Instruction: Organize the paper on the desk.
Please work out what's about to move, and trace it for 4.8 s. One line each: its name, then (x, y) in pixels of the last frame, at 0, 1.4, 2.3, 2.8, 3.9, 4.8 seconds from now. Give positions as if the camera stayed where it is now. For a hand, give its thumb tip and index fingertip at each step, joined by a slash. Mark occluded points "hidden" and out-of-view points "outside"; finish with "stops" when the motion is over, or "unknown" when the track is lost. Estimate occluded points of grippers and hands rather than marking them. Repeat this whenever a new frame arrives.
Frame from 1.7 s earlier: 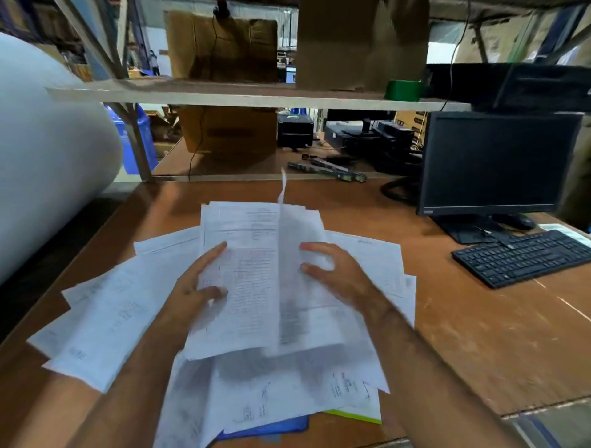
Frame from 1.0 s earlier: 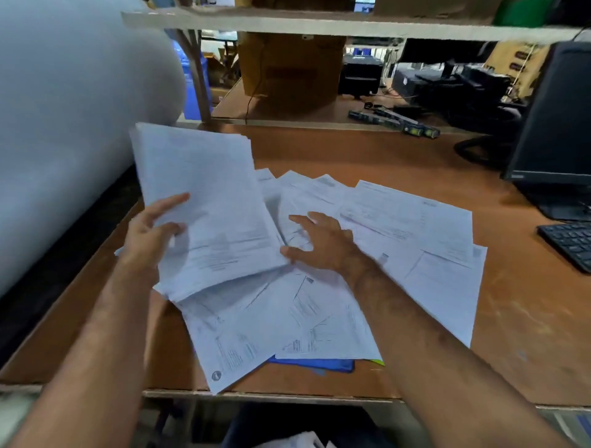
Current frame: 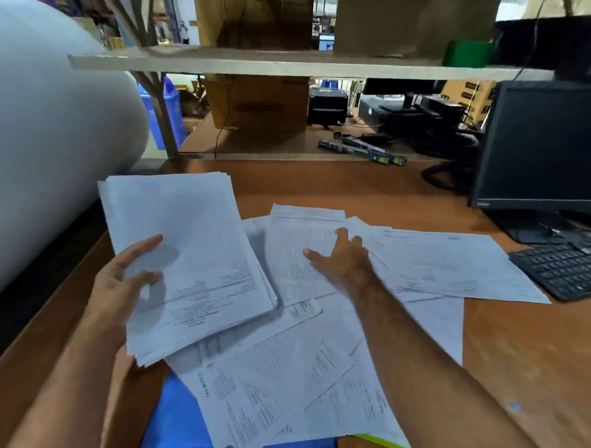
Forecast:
stack of white papers: (189, 263) (282, 284) (288, 271) (287, 272) (308, 303) (172, 287)
white sheet with printed table: (303, 254) (289, 265) (291, 256) (289, 262) hidden hidden
white printed form: (452, 263) (452, 263) (444, 348) (447, 344) (342, 294) (169, 274)
left hand: (164, 271)/(159, 235) (251, 277)/(263, 250) (263, 274)/(270, 252) (261, 277)/(271, 255) (264, 290)/(274, 239) (151, 300)/(152, 270)
right hand: (305, 253)/(338, 234) (320, 282)/(319, 259) (384, 295)/(409, 283) (448, 313)/(482, 288) (353, 272)/(365, 230) (342, 305)/(342, 287)

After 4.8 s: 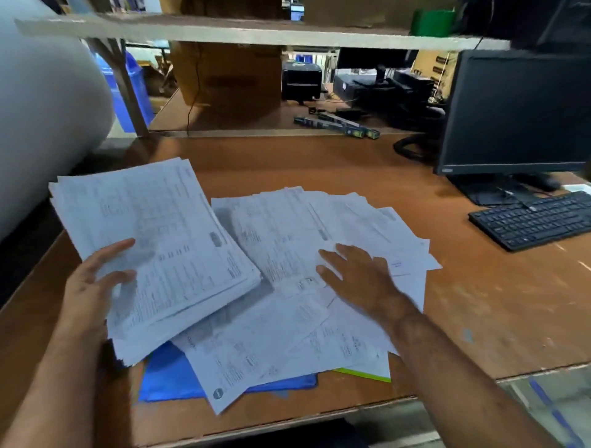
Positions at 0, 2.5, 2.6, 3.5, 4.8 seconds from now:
stack of white papers: (155, 259) (274, 265) (276, 259) (264, 274) (259, 276)
white printed invoice: hidden hidden (390, 243) (267, 248) (248, 257)
left hand: (135, 273)/(133, 243) (241, 259)/(252, 240) (241, 259)/(252, 234) (222, 224)/(225, 203) (231, 272)/(240, 238)

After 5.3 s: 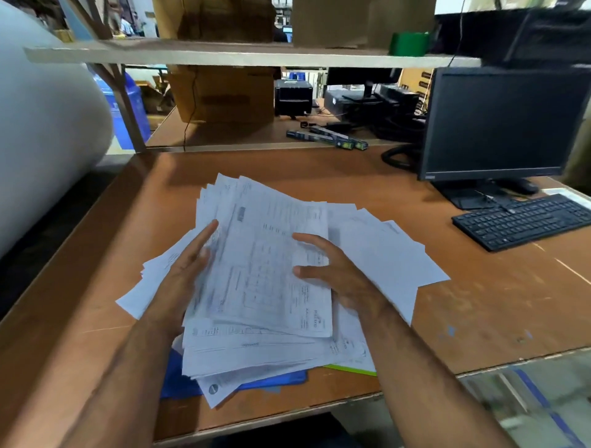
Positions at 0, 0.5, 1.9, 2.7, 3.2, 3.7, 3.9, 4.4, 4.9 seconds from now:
stack of white papers: (259, 282) (256, 279) (254, 269) (253, 281) (263, 269) (183, 262) (181, 273) (208, 269) (247, 274)
white form with barcode: (272, 259) (255, 256) (254, 251) (231, 211) hidden hidden hidden hidden hidden
white letterhead sheet with square logo: hidden (371, 261) (362, 248) (284, 264) (262, 243) (178, 244) (178, 255) (206, 251) (243, 256)
white sheet with printed table: hidden hidden hidden hidden hidden (293, 244) (299, 246) (319, 249) (324, 218)
left hand: (211, 242)/(220, 221) (208, 221)/(224, 211) (220, 268)/(234, 245) (233, 270)/(225, 220) (225, 229)/(221, 207) (154, 279)/(159, 237) (153, 286)/(158, 246) (176, 281)/(182, 242) (213, 276)/(222, 234)
right hand: (291, 272)/(291, 240) (277, 274)/(277, 237) (407, 228)/(387, 239) (310, 282)/(308, 236) (296, 256)/(294, 229) (287, 280)/(307, 243) (319, 277)/(341, 252) (337, 265)/(357, 223) (355, 213)/(358, 188)

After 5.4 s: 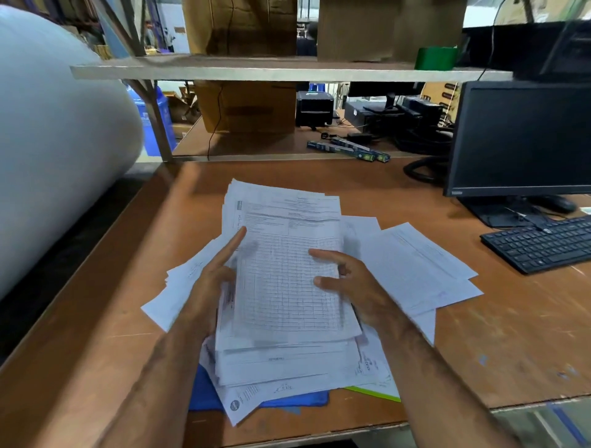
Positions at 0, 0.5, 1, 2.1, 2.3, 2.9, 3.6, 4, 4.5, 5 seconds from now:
stack of white papers: (284, 286) (271, 295) (270, 292) (286, 302) (276, 294) (268, 294) (276, 294) (288, 299) (278, 301) (261, 289)
white sheet with printed table: (288, 272) (272, 282) (271, 278) hidden hidden hidden hidden hidden hidden hidden
table sheet with small round stamp: (411, 268) (404, 268) (377, 290) (287, 275) (279, 271) (274, 277) (278, 274) hidden hidden hidden
invoice with QR code and purple stamps: hidden hidden (409, 275) (409, 275) (409, 275) (375, 292) (368, 210) (289, 271) (278, 278) (263, 269)
left hand: (236, 277)/(248, 233) (239, 283)/(245, 250) (238, 284)/(246, 255) (243, 245)/(252, 231) (246, 282)/(253, 255) (239, 283)/(245, 259) (247, 280)/(253, 255) (249, 250)/(255, 230) (243, 283)/(254, 266) (229, 279)/(236, 263)
right hand: (313, 284)/(310, 255) (339, 281)/(360, 269) (379, 282)/(398, 261) (305, 279)/(307, 253) (316, 274)/(328, 254) (376, 287)/(402, 261) (407, 207)/(409, 179) (313, 285)/(310, 256) (364, 290)/(391, 271) (368, 275)/(385, 250)

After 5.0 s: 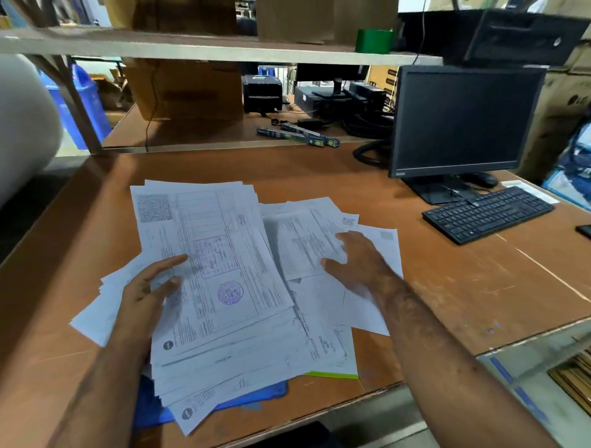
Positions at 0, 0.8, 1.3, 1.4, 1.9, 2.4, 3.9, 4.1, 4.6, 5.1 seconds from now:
stack of white papers: (212, 286) (151, 288) (178, 285) (181, 285) (168, 297) (157, 294) (233, 299) (231, 312) (196, 307) (194, 307)
invoice with QR code and purple stamps: (211, 266) (141, 265) (168, 268) (173, 269) (158, 277) (151, 269) (171, 293) hidden hidden hidden
white sheet with printed table: hidden (305, 263) (313, 269) (317, 270) (310, 260) (300, 274) (246, 253) (230, 278) (192, 273) (190, 272)
white sheet with printed table: hidden hidden hidden hidden hidden hidden hidden (358, 278) (340, 291) (345, 275)
left hand: (175, 280)/(181, 262) (105, 285)/(109, 263) (140, 282)/(145, 259) (143, 285)/(148, 262) (122, 292)/(130, 269) (114, 284)/(123, 265) (170, 249)/(169, 220) (197, 268)/(198, 239) (163, 290)/(165, 262) (158, 291)/(159, 264)
right hand: (321, 260)/(337, 234) (308, 262)/(339, 234) (338, 271)/(353, 233) (342, 269)/(363, 239) (351, 227)/(337, 221) (262, 257)/(267, 243) (271, 265)/(268, 233) (256, 281)/(251, 247) (333, 272)/(352, 234) (362, 255)/(356, 228)

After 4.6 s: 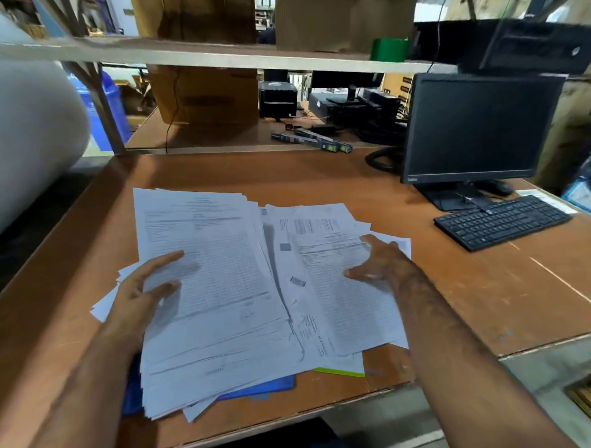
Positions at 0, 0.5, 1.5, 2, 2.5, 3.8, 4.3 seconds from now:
stack of white papers: (211, 300) (208, 300) (229, 310) (209, 298) (214, 301) (188, 313) (188, 247)
white sheet with printed table: (349, 291) (355, 275) (226, 284) (208, 276) (207, 279) hidden hidden
white sheet with printed table: hidden hidden (375, 292) (337, 295) (315, 225) (174, 292) (170, 217)
left hand: (180, 283)/(183, 256) (176, 283)/(178, 258) (191, 280)/(198, 251) (170, 287)/(178, 266) (172, 288)/(178, 256) (141, 264)/(138, 243) (135, 254)/(146, 220)
right hand: (343, 273)/(363, 237) (372, 258)/(367, 231) (258, 273)/(262, 235) (347, 276)/(341, 243) (323, 193)/(318, 175) (226, 297)/(203, 275) (233, 239)/(226, 205)

